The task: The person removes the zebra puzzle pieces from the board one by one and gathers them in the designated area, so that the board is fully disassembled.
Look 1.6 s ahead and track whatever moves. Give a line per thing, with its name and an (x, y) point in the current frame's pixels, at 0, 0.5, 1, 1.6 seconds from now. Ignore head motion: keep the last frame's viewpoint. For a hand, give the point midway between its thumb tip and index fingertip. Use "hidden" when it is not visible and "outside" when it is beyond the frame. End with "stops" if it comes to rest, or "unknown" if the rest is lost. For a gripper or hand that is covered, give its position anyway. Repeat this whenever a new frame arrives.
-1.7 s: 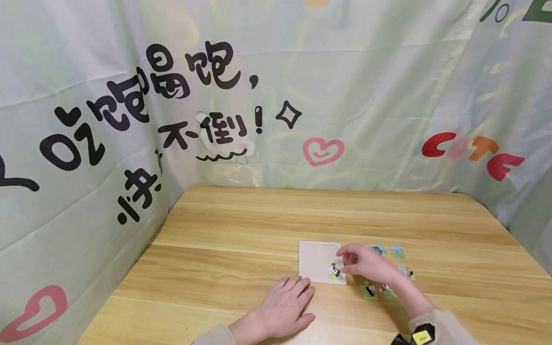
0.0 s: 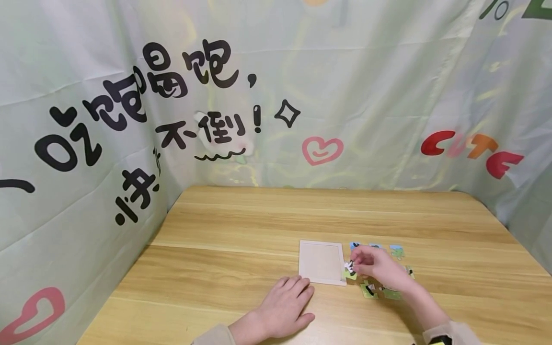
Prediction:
zebra puzzle corner piece with green grass: (350, 271) (391, 274) (401, 282) (414, 292)
right hand: (358, 267) (402, 271) unknown

